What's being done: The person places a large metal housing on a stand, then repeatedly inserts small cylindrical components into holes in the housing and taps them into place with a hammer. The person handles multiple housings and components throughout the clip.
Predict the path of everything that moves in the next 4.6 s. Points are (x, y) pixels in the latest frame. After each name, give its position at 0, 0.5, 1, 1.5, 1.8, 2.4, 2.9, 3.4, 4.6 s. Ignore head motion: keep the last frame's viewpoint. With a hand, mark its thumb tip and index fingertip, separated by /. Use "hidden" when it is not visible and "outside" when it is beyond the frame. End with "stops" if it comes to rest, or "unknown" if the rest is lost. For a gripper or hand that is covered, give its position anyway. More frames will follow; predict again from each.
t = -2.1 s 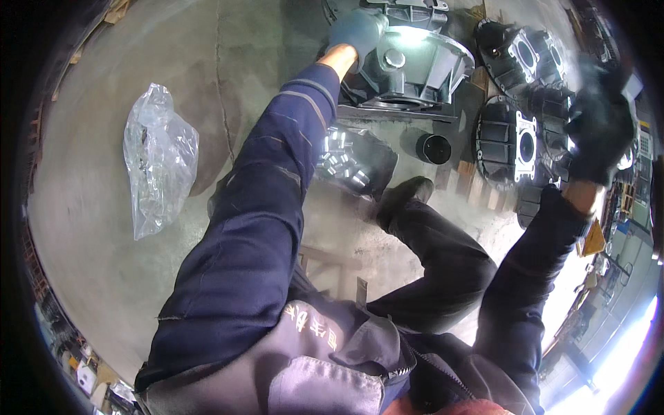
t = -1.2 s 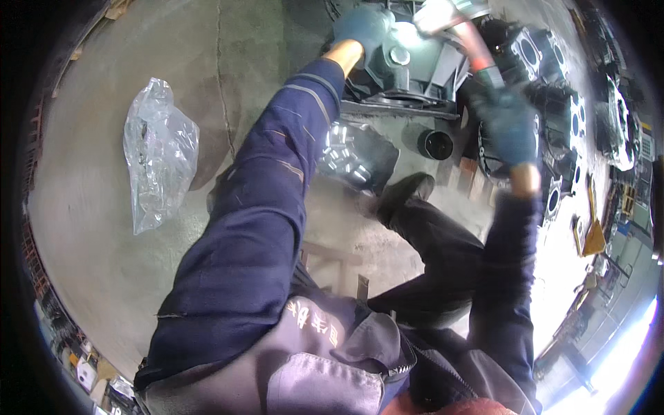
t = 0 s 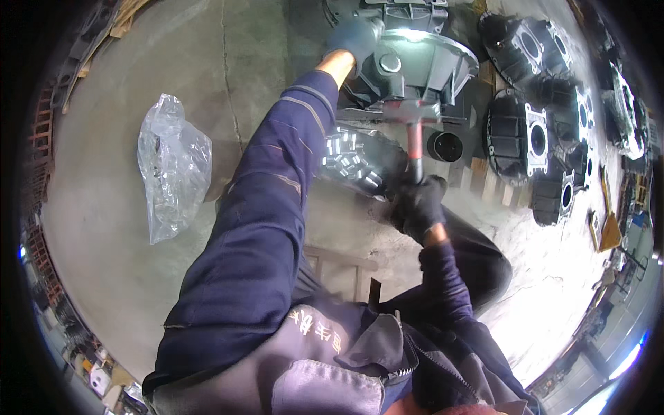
large grey metal bell housing: (411, 68) (405, 77) (403, 74) (396, 75) (394, 74) (396, 66) (410, 61) (402, 70) (394, 66)
red hammer with black grip: (415, 147) (367, 174) (350, 167) stops
steel driver punch: (389, 64) (389, 64) (384, 67) (394, 149) hidden hidden hidden hidden hidden
left hand: (381, 22)/(367, 28) (347, 21)/(335, 23) (347, 36)/(342, 36) (335, 32)/(325, 45) (338, 34)/(334, 43) (348, 17)/(324, 24) (432, 8)/(405, 11) (390, 16)/(368, 22) (378, 12)/(351, 24)
right hand: (397, 180)/(398, 180) (363, 173)/(373, 180) (377, 70)/(385, 54) (385, 141)/(394, 135) (376, 124)/(380, 107) (415, 91)/(396, 89) (442, 94)/(414, 84) (432, 102)/(405, 92) (357, 156)/(362, 152)

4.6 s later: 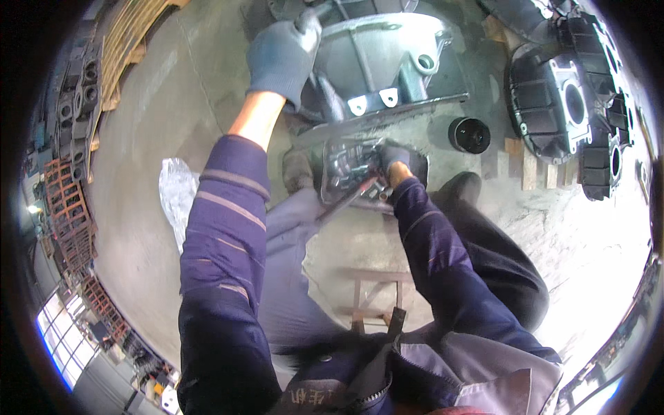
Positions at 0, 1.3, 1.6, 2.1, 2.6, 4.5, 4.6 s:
large grey metal bell housing: (368, 64) (345, 88) stops
small brass-lined metal bushing: hidden (481, 105) (474, 104) (476, 109) (471, 111) (478, 122) (477, 123)
left hand: (312, 11)/(296, 36) (455, 110)/(478, 101) (447, 113)/(462, 86) (442, 123)/(458, 86) (468, 101)/(461, 73) (453, 123)/(462, 99) (454, 121)/(465, 90)
right hand: (375, 165)/(381, 159) (478, 133)/(492, 88) (469, 132)/(488, 81) (472, 136)/(485, 82) (478, 139)/(485, 92) (483, 135)/(487, 102) (482, 132)/(489, 102)

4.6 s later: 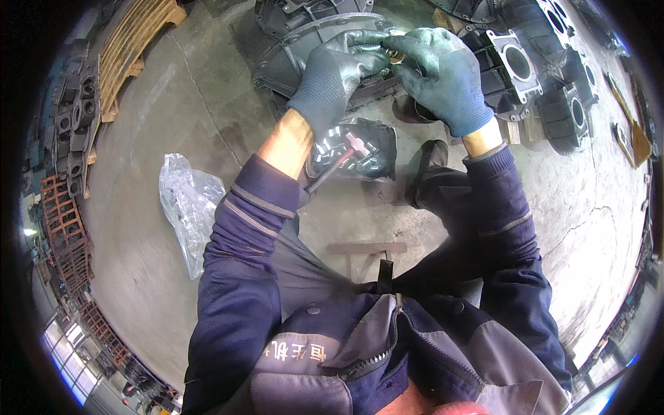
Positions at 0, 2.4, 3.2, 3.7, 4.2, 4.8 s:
large grey metal bell housing: (315, 57) (329, 75) (337, 52) stops
small brass-lined metal bushing: (395, 56) (435, 100) (388, 30) (379, 33) stops
left hand: (379, 58)/(386, 42) (318, 6)/(306, 21) (322, 8)/(309, 19) stops
right hand: (401, 61)/(395, 39) (432, 101)/(437, 98) (384, 36)/(390, 25) (377, 40)/(384, 25) stops

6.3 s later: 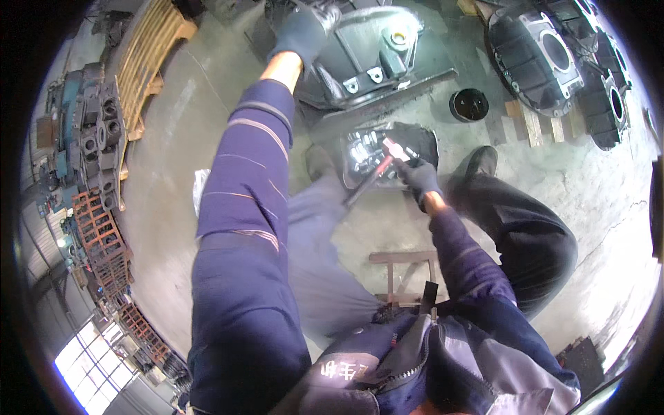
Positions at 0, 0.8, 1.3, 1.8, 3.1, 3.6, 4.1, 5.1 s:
large grey metal bell housing: (358, 57) (356, 58) (362, 55) (358, 58) (355, 88) (359, 58) (360, 58) (361, 81)
red hammer with black grip: (381, 168) (389, 168) (442, 129) (431, 55) (371, 178) stops
left hand: (336, 5)/(320, 15) (335, 10)/(325, 28) (343, 9)/(331, 19) (341, 7)/(330, 16) (335, 1)/(329, 17) (333, 11)/(320, 27) (340, 10)/(329, 26) (339, 5)/(326, 17)
right hand: (397, 160)/(400, 163) (381, 173)/(379, 176) (437, 166)/(436, 163) (445, 91)/(455, 77) (398, 173)/(403, 177) (393, 162)/(402, 164) (425, 138)/(426, 141) (411, 135)/(430, 128)

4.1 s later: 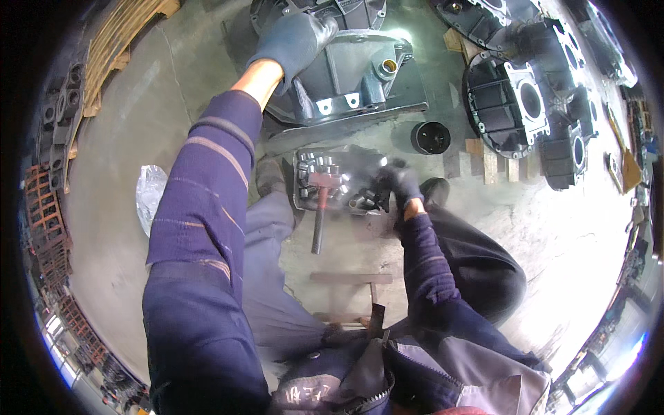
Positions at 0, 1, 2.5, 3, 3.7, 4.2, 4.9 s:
large grey metal bell housing: (340, 77) (333, 100) (341, 76) stops
red hammer with black grip: (322, 203) (322, 203) hidden hidden (472, 71) (587, 64) (442, 85)
steel driver punch: (383, 164) hidden (393, 80) stops
left hand: (337, 22)/(318, 35) (337, 17)/(317, 25) (335, 24)/(324, 26) (337, 23)/(321, 28) (337, 19)/(320, 23) (339, 21)/(322, 23) (344, 25)/(327, 25)
right hand: (381, 164)/(382, 167) (371, 162)/(390, 157) (549, 57)/(539, 51) (562, 59)/(550, 46) (469, 108)/(480, 108) (497, 75)/(506, 63) (465, 116)/(474, 108)

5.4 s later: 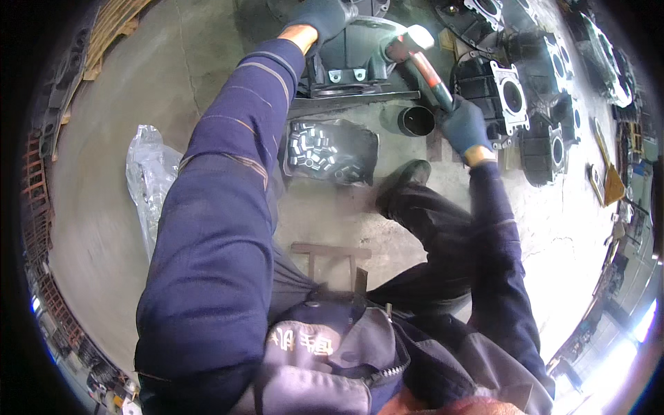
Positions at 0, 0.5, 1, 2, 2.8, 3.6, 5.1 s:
large grey metal bell housing: (350, 56) (349, 56) (350, 58) (351, 59) (352, 60) (353, 59) (347, 70)
red hammer with black grip: (428, 76) (427, 72) (497, 57) (519, 36) (353, 168) (361, 174) hidden
steel driver punch: (389, 52) (389, 52) (389, 52) (389, 52) (389, 52) (417, 86) hidden
small brass-lined metal bushing: hidden hidden hidden hidden hidden (391, 59) (389, 87)
left hand: (354, 14)/(338, 16) (352, 7)/(339, 12) (351, 9)/(340, 12) (353, 12)/(340, 17) (353, 11)/(336, 15) (353, 14)/(339, 16) (356, 63)/(343, 51)
right hand: (445, 99)/(455, 93) (451, 92)/(456, 90) (465, 74)/(473, 77) (481, 71)/(488, 67) (343, 180)/(343, 189) (405, 92)/(413, 85) (349, 103)/(354, 100)

